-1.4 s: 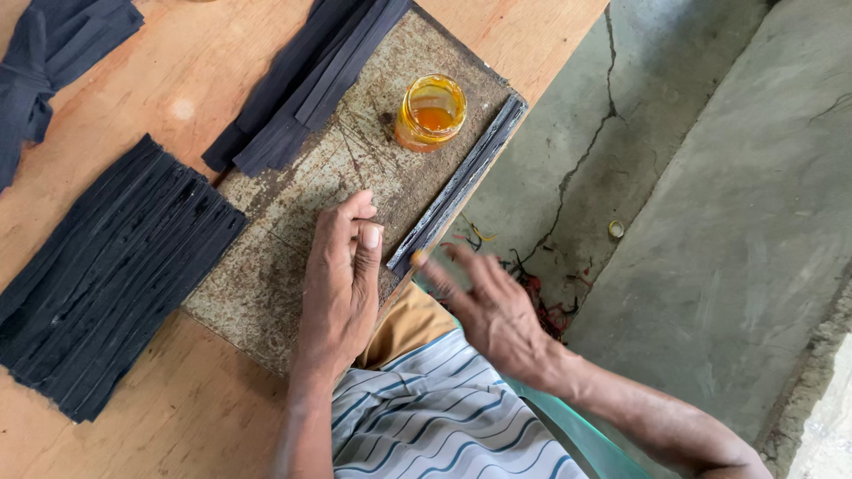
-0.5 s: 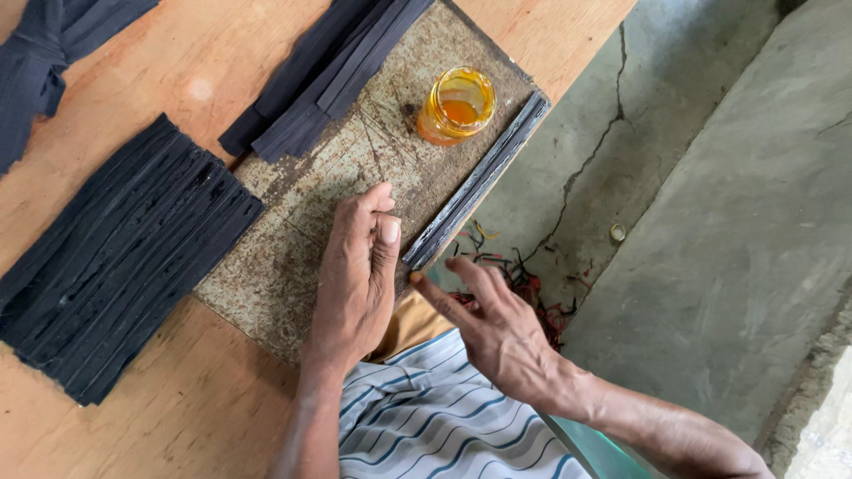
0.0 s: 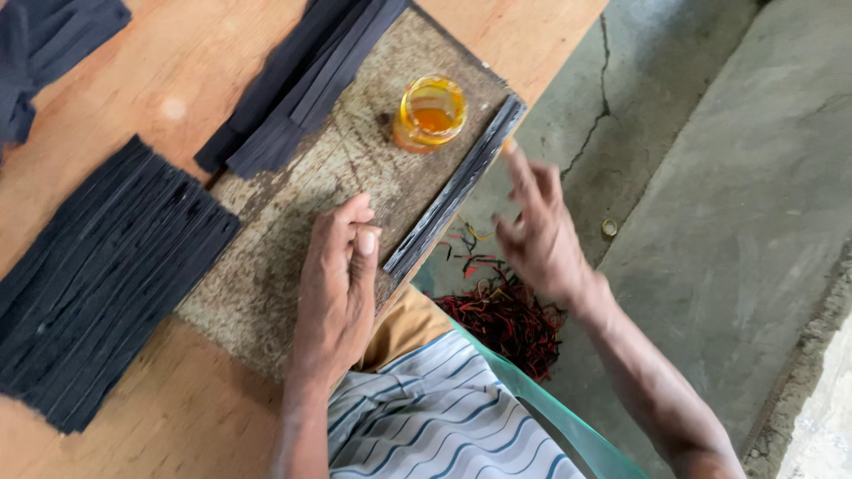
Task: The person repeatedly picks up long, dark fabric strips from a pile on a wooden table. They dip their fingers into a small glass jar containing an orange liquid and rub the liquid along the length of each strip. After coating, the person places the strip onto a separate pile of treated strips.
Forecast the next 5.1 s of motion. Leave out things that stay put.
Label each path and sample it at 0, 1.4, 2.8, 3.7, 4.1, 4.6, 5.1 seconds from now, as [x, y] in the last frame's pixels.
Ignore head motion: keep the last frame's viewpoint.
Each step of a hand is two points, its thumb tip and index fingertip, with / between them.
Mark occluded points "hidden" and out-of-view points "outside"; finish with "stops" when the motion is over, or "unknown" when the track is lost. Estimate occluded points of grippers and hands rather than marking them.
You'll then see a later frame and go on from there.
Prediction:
bunch of dark fabric strips: [454, 188] [454, 188] [451, 188] [491, 216] [185, 263] [65, 256] [78, 255]
left hand: [368, 229]/[369, 197] [367, 231]/[371, 200] [391, 272]/[381, 204] [348, 293]/[311, 213] [95, 357]/[7, 307] outside [0, 364]/outside
right hand: [501, 226]/[510, 149] [517, 210]/[496, 145] [521, 101]/[537, 38] [637, 149]/[656, 79] [307, 167]/[259, 73] [160, 139]/[110, 61] [173, 148]/[126, 75]

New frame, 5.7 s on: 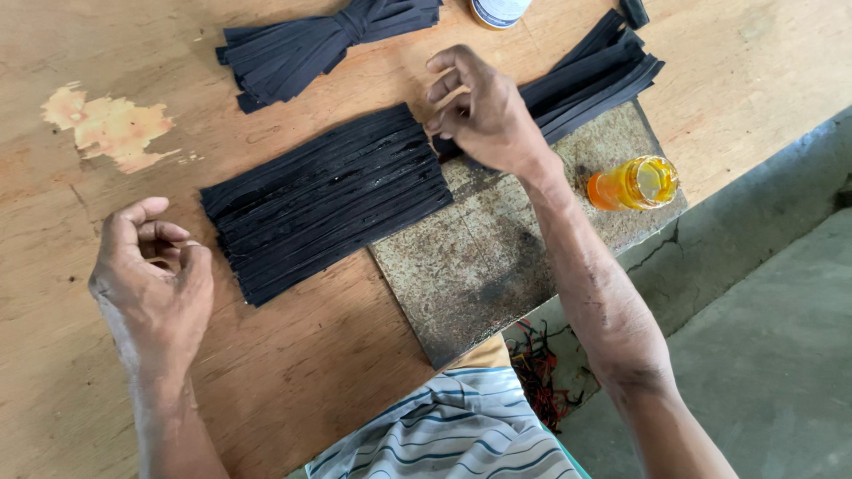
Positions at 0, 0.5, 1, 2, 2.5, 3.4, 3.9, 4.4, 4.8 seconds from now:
bunch of dark fabric strips: hidden [577, 114] [483, 253] [605, 242] [608, 244] [609, 243] [599, 245] [612, 245] [612, 243]
left hand: [185, 251]/[164, 210] [219, 217]/[194, 196] [483, 294]/[472, 247] [554, 298]/[538, 265] [562, 291]/[549, 258] stops
right hand: [448, 112]/[435, 69] [490, 163]/[471, 108] [526, 253]/[543, 174] [692, 197]/[738, 167] [683, 206]/[732, 176] [686, 205]/[722, 183] [682, 202]/[697, 182] [708, 235]/[739, 190] [655, 228]/[728, 178]

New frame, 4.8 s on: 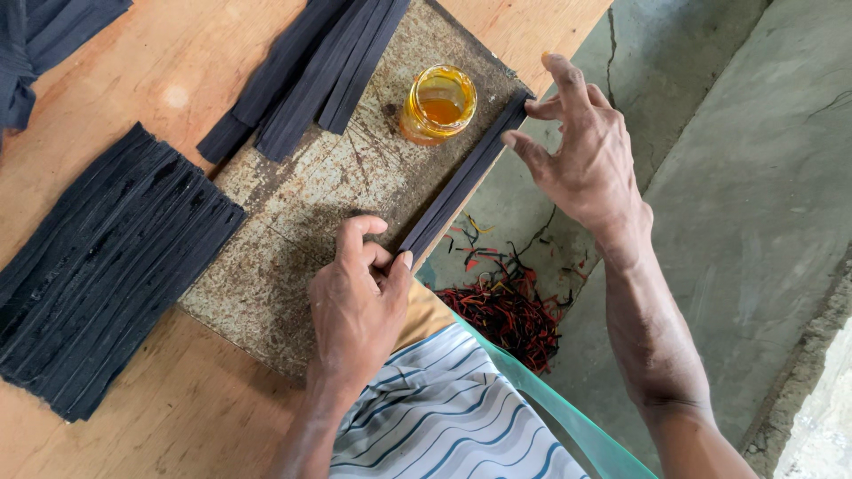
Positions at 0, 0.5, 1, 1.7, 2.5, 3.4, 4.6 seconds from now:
left hand: [409, 255]/[381, 224] [409, 255]/[385, 223] [412, 262]/[396, 228] [402, 275]/[413, 237] [390, 255]/[396, 228] [394, 261]/[395, 229] [391, 262]/[394, 227]
right hand: [507, 141]/[552, 55] [497, 153]/[548, 58] [504, 145]/[553, 60] [483, 171]/[444, 104] [503, 157]/[464, 117] [510, 203]/[538, 105] [465, 290]/[442, 240]

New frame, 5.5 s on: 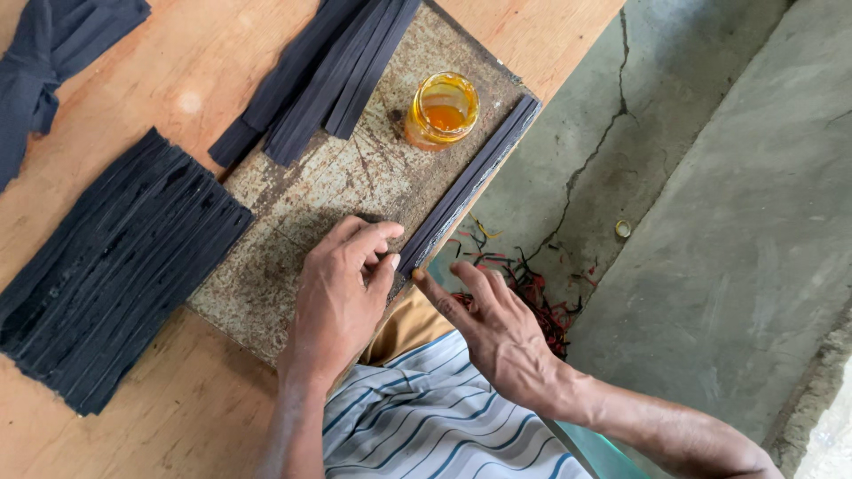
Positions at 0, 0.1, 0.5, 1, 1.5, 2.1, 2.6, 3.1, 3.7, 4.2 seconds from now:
bunch of dark fabric strips: [469, 185] [469, 185] [469, 185] [469, 185] [469, 185] [478, 183] [489, 189] [459, 173] [471, 175] [476, 176]
left hand: [396, 259]/[398, 226] [396, 258]/[397, 227] [394, 251]/[398, 234] [396, 268]/[390, 265] [404, 264]/[392, 254] [406, 262]/[387, 219] [385, 258]/[376, 212] [412, 253]/[374, 190] [420, 249]/[382, 198] [421, 251]/[386, 203]
right hand: [480, 313]/[428, 262] [478, 312]/[431, 260] [474, 319]/[422, 279] [552, 197]/[519, 136] [573, 165]/[546, 105] [465, 243]/[448, 174] [470, 228]/[458, 203] [561, 81]/outside [546, 92]/[580, 34] [563, 77]/[596, 35]

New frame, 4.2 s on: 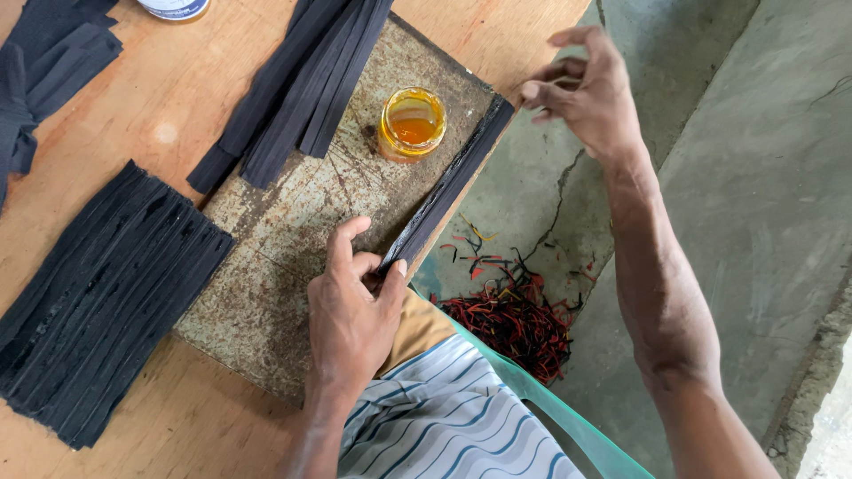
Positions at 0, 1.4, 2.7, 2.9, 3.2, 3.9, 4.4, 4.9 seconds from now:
left hand: [401, 263]/[363, 219] [402, 271]/[366, 221] [362, 242]/[368, 220] [364, 245]/[365, 225] [362, 247]/[363, 226] [354, 244]/[363, 224] stops
right hand: [528, 80]/[557, 36] [475, 173]/[515, 56] [466, 186]/[432, 117] [450, 182]/[398, 134] [448, 169]/[399, 126] [553, 140]/[611, 53] [500, 203]/[516, 110] [490, 220]/[499, 127]

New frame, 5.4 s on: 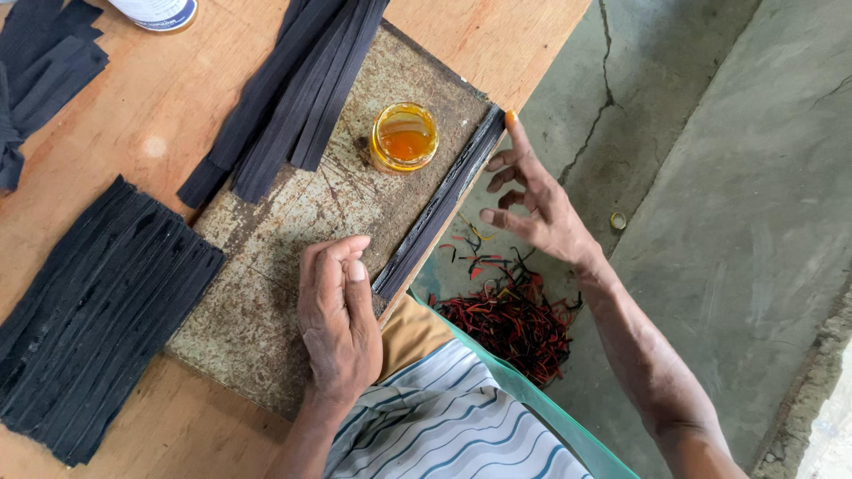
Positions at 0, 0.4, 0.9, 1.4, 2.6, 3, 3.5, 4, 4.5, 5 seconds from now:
left hand: [351, 260]/[364, 241] [346, 259]/[356, 236] [344, 254]/[355, 230] [341, 255]/[352, 229] [335, 258]/[350, 233] [342, 257]/[350, 232] [345, 255]/[343, 249] [347, 256]/[347, 243] [339, 254]/[347, 240] [334, 256]/[344, 240]
right hand: [484, 218]/[512, 117] [464, 277]/[453, 200] [449, 326]/[407, 275] [452, 323]/[409, 278] [444, 189]/[403, 150] [469, 183]/[412, 142] [518, 193]/[527, 97] [493, 218]/[507, 119] [487, 217]/[510, 116] [452, 311]/[416, 253]

